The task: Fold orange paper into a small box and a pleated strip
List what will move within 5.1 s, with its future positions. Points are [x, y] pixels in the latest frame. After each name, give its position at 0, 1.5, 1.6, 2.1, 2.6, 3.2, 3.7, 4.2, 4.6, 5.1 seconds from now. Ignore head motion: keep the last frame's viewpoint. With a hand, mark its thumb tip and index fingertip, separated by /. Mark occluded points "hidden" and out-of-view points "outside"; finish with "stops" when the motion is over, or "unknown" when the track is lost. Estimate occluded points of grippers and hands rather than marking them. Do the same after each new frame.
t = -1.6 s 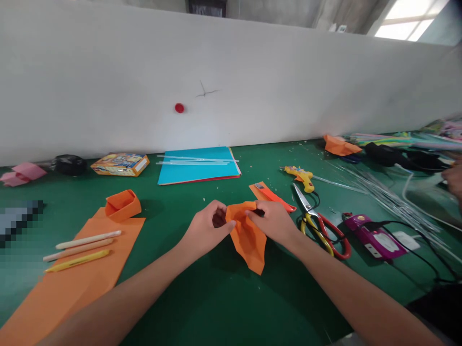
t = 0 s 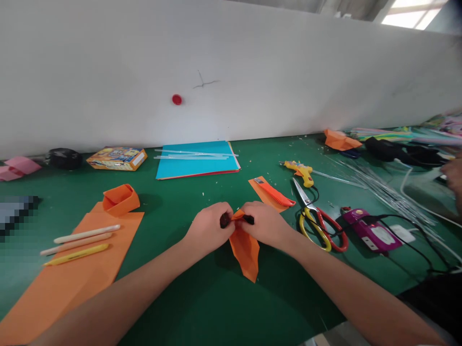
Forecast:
creased orange origami paper: [244, 244] [239, 246] [239, 247] [242, 243] [243, 246] [242, 250] [243, 252] [248, 258] [249, 257] [244, 255]
left hand: [227, 224]/[230, 223] [219, 222]/[230, 222] [220, 222]/[229, 223] [223, 222]/[231, 222] [223, 223]/[226, 224] [226, 227]/[225, 226] [223, 228]/[229, 231] [229, 235]/[236, 228] [227, 233]/[231, 230] [220, 229]/[228, 230]
right hand: [241, 220]/[250, 225] [249, 222]/[242, 222] [249, 223]/[241, 225] [248, 220]/[239, 224] [242, 222]/[239, 221] [246, 229]/[243, 224] [248, 230]/[242, 227] [249, 231]/[248, 228] [250, 231]/[248, 227] [248, 229]/[240, 230]

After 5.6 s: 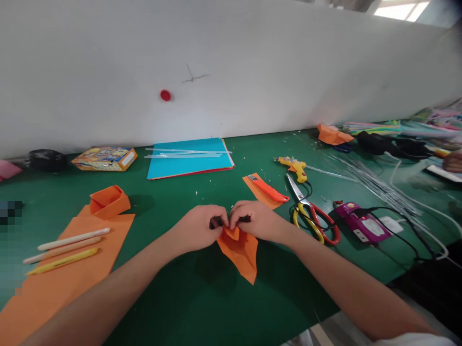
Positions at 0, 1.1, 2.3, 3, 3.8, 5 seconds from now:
creased orange origami paper: [239, 251] [236, 255] [239, 257] [237, 261] [237, 259] [241, 259]
right hand: [242, 224]/[232, 232] [243, 232]/[231, 227] [240, 226]/[238, 224] [239, 227]/[235, 224] [241, 234]/[234, 227] [234, 229]/[234, 231]

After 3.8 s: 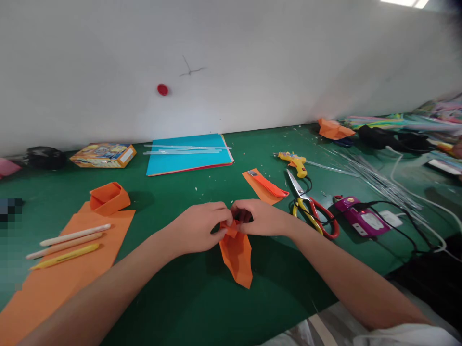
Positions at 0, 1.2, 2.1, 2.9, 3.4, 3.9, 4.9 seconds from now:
creased orange origami paper: [236, 253] [240, 254] [236, 259] [236, 261] [229, 261] [227, 262] [235, 264]
left hand: [222, 228]/[227, 229] [218, 223]/[222, 228] [218, 227]/[214, 236] [215, 229]/[215, 241] [209, 229]/[211, 238] [214, 229]/[213, 236] [221, 231]/[216, 234]
right hand: [240, 229]/[233, 223] [233, 224]/[233, 226] [231, 228]/[232, 229] [236, 229]/[233, 231] [229, 229]/[226, 231] [229, 229]/[228, 234] [234, 232]/[220, 234]

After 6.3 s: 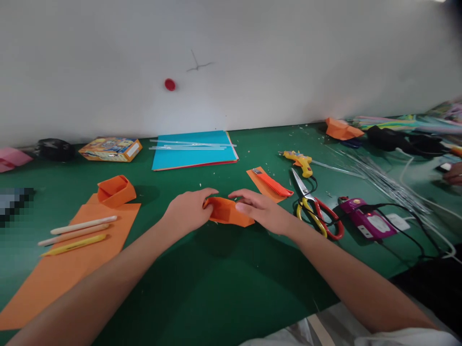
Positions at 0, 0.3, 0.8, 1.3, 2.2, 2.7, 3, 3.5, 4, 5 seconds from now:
creased orange origami paper: [229, 211] [233, 212] [233, 202] [223, 201] [218, 215] [219, 221] [221, 220] [219, 228] [219, 222] [228, 228]
left hand: [208, 204]/[215, 193] [217, 208]/[218, 204] [224, 214]/[222, 204] [225, 222]/[210, 203] [226, 241]/[225, 235] [223, 244]/[224, 227] [207, 219]/[190, 200] [202, 222]/[204, 204] [217, 207]/[215, 195] [222, 227]/[225, 200]
right hand: [236, 206]/[230, 198] [240, 212]/[233, 194] [244, 196]/[240, 192] [226, 209]/[225, 192] [228, 220]/[222, 200] [230, 217]/[221, 208] [232, 213]/[224, 210] [228, 217]/[214, 222] [228, 215]/[219, 216] [229, 221]/[224, 208]

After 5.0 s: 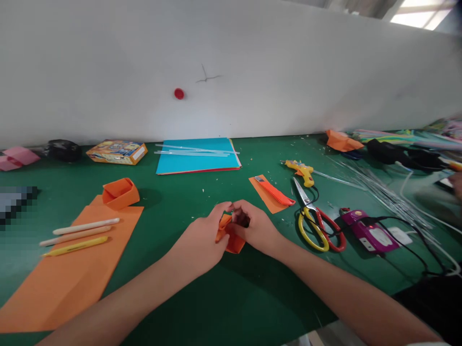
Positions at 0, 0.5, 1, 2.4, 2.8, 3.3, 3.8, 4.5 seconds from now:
creased orange origami paper: [231, 235] [231, 230] [231, 229] [228, 225] [228, 229] [226, 233] stops
left hand: [225, 233]/[228, 206] [222, 224]/[226, 193] [222, 223]/[222, 180] [219, 225]/[214, 216] [224, 228]/[220, 224] [224, 231]/[222, 226] [222, 229]/[222, 228] [215, 231]/[212, 232]
right hand: [232, 227]/[228, 214] [234, 224]/[228, 216] [236, 222]/[235, 224] [236, 223]/[236, 223] [233, 229]/[228, 225] [231, 228]/[228, 229] [235, 228]/[234, 231] [233, 230]/[222, 219]

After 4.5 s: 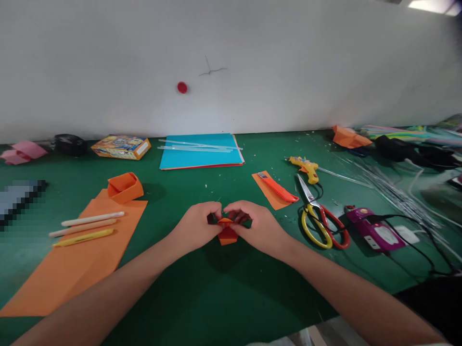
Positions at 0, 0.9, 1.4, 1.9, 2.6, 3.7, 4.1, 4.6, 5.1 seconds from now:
creased orange origami paper: [227, 231] [228, 234] [226, 235] [227, 234] [218, 231] [213, 231] [212, 216] [223, 227] [226, 229]
left hand: [217, 226]/[214, 227] [217, 228]/[230, 235] [220, 228]/[226, 224] [213, 227]/[219, 224] [210, 223]/[212, 226] [203, 238]/[218, 227] [212, 228]/[215, 208] [216, 234]/[227, 215] [213, 234]/[228, 219]
right hand: [235, 226]/[224, 214] [241, 226]/[233, 232] [235, 231]/[234, 225] [239, 227]/[233, 225] [222, 241]/[219, 238] [232, 231]/[219, 230] [233, 217]/[241, 229] [235, 226]/[249, 231] [237, 223]/[239, 232]

